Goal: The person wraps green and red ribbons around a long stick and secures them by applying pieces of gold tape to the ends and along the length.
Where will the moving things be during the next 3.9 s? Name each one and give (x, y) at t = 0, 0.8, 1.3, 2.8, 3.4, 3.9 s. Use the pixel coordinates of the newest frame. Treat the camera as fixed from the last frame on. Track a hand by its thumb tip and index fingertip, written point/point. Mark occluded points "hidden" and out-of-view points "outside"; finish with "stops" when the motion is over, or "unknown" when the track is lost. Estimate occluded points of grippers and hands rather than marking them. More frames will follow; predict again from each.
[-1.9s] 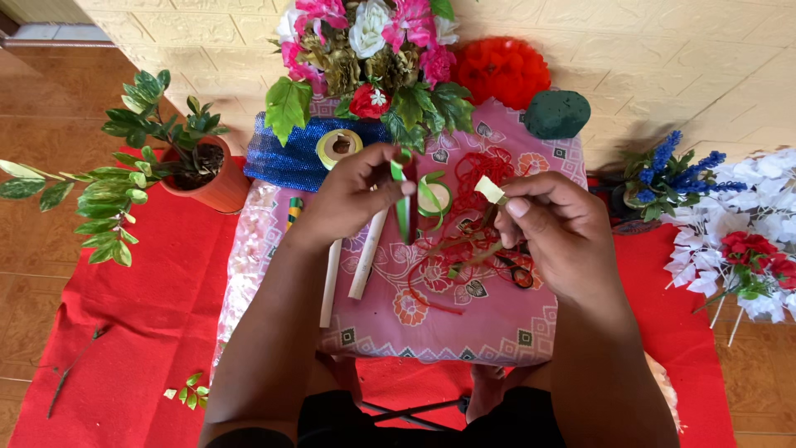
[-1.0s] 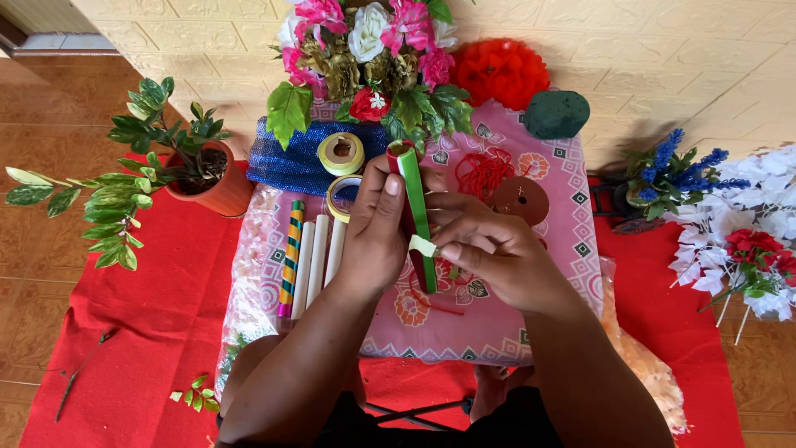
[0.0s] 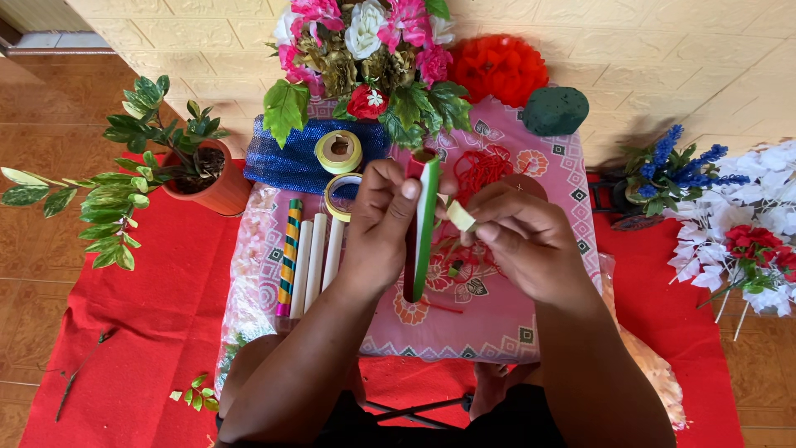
tube covered in red and green ribbon: (420, 224) (451, 235) (473, 239) (459, 234) (461, 226) (445, 188)
gold ribbon strip with tape tab: (461, 218) (498, 155) (513, 142) (508, 141) (516, 140) (473, 194)
left hand: (412, 182)/(406, 179) (461, 214)/(449, 216) (484, 249)/(461, 222) (444, 231)/(448, 221) (447, 213)/(444, 219) (428, 193)/(426, 194)
right hand: (476, 235)/(469, 224) (480, 223)/(507, 153) (484, 206)/(524, 138) (473, 211)/(517, 142) (491, 195)/(520, 137) (478, 203)/(481, 191)

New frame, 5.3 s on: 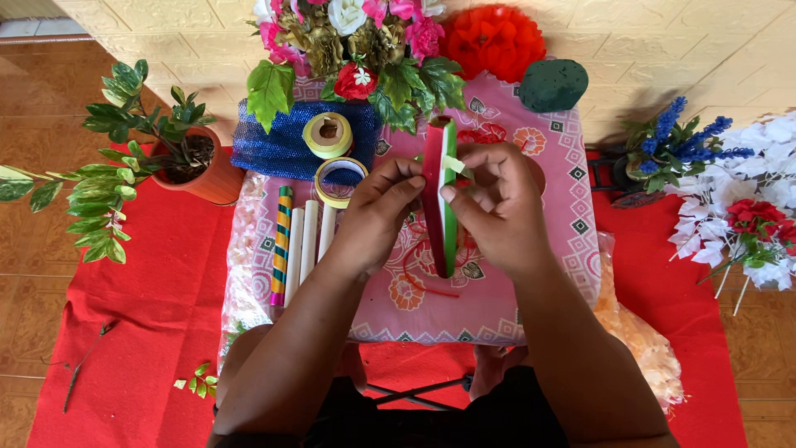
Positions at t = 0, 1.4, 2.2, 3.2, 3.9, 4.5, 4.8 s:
gold ribbon strip with tape tab: (456, 165) (469, 158) (463, 163) (449, 186) (451, 190) (467, 197) (467, 201)
left hand: (422, 180)/(428, 176) (439, 202)/(426, 186) (431, 189)/(422, 190) (432, 197)/(424, 200) stops
right hand: (451, 191)/(468, 170) (451, 181)/(483, 161) (451, 183)/(474, 164) (462, 181)/(467, 185) stops

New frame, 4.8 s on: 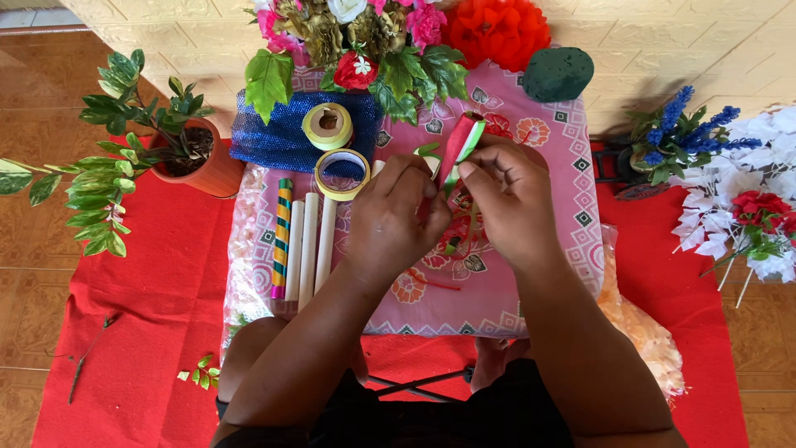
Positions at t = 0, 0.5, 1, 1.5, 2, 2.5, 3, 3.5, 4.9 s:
tube covered in red and green ribbon: (445, 184) (447, 200) (448, 198) (448, 194) (448, 200) (448, 200) (438, 194) (451, 184) (446, 192)
gold ribbon strip with tape tab: (470, 193) (470, 200) (472, 201) (469, 196) (459, 180) (460, 184) (441, 184) (464, 168) (463, 152)
left hand: (435, 191)/(429, 196) (446, 197)/(440, 203) (445, 197)/(439, 203) (441, 192)/(433, 201) (437, 186)/(430, 160) (438, 178)/(434, 180) (417, 162)/(417, 173) (435, 177)/(429, 182) (431, 175)/(428, 174)
right hand: (468, 168)/(466, 172) (465, 166)/(468, 162) (471, 170)/(473, 162) (467, 176)/(481, 170) (458, 187)/(468, 179) (466, 181)/(474, 175) (448, 185)/(452, 181) (461, 173)/(473, 166) (455, 175)/(475, 150)

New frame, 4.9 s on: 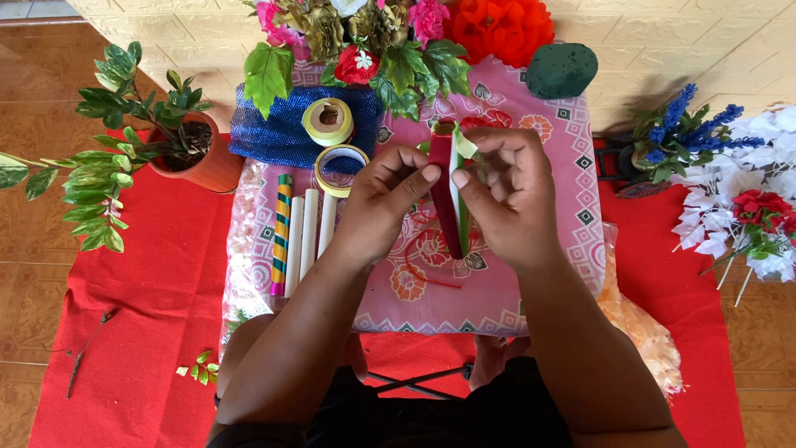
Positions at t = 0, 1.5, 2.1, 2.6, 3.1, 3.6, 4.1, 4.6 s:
tube covered in red and green ribbon: (449, 189) (449, 192) (438, 184) (441, 175) (444, 176) (444, 177) (447, 182) (446, 187)
gold ribbon strip with tape tab: (466, 148) (483, 148) (468, 177) (449, 176) (455, 174) (460, 173) (468, 176) (462, 172)
left hand: (434, 171)/(431, 170) (445, 177)/(442, 169) (421, 174)/(419, 174) (429, 185)/(426, 184) (440, 186)/(435, 186) (438, 187)/(435, 185) (442, 190)/(439, 188) (439, 185)/(435, 183)
right hand: (458, 172)/(479, 146) (461, 169)/(500, 148) (470, 184)/(476, 175) (455, 179)/(463, 178) (454, 176)/(470, 184) (466, 175)/(474, 167) (466, 170)/(472, 160) (465, 176)/(468, 167)

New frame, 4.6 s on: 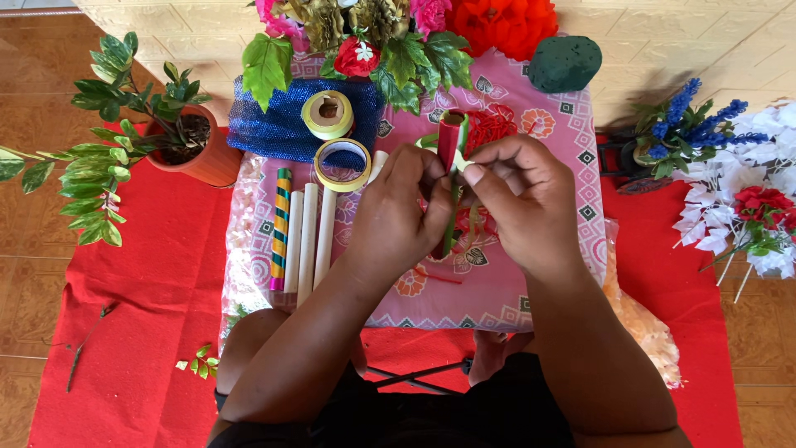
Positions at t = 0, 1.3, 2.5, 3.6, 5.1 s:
tube covered in red and green ribbon: (448, 182) (463, 162) (458, 167) (458, 172) (449, 172)
gold ribbon strip with tape tab: (464, 167) (500, 145) (493, 145) (487, 149) (484, 149)
left hand: (441, 180)/(437, 177) (449, 170)/(444, 158) (456, 174)/(448, 176) (448, 173)/(441, 165) (432, 165)/(427, 161)
right hand: (467, 171)/(471, 162) (479, 163)/(517, 142) (477, 162)/(514, 146) (479, 166)/(506, 146) (490, 161)/(501, 142)

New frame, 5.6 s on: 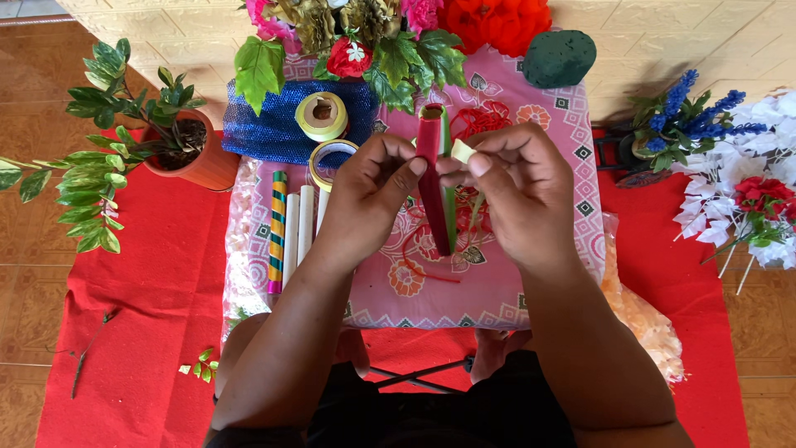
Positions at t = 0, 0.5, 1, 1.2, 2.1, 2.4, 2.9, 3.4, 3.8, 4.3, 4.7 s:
tube covered in red and green ribbon: (438, 179) (441, 183) (440, 183) (439, 183) (444, 189) (444, 190) (444, 193) (441, 198) (445, 198) (456, 209) (452, 203)
gold ribbon strip with tape tab: (464, 154) (453, 158) (451, 154) (452, 155) (460, 158) (461, 157) (464, 157) (449, 171) (470, 113) (507, 83) (516, 80)
left hand: (419, 163)/(415, 162) (419, 164)/(419, 165) (421, 165)/(421, 166) (422, 164)/(422, 166) (431, 173)/(431, 174) (433, 175)/(433, 176) (434, 175)/(434, 175) (426, 165)/(426, 167) (421, 166)/(426, 165) (458, 213)/(430, 177) (440, 183)/(431, 187)
right hand: (475, 161)/(478, 149) (465, 164)/(469, 158) (468, 159)/(470, 157) (465, 157)/(468, 159) (469, 159)/(473, 155) (470, 158)/(473, 154) (470, 161)/(474, 156) (461, 178)/(463, 171) (452, 183)/(471, 107) (449, 181)/(523, 85) (455, 170)/(534, 78)

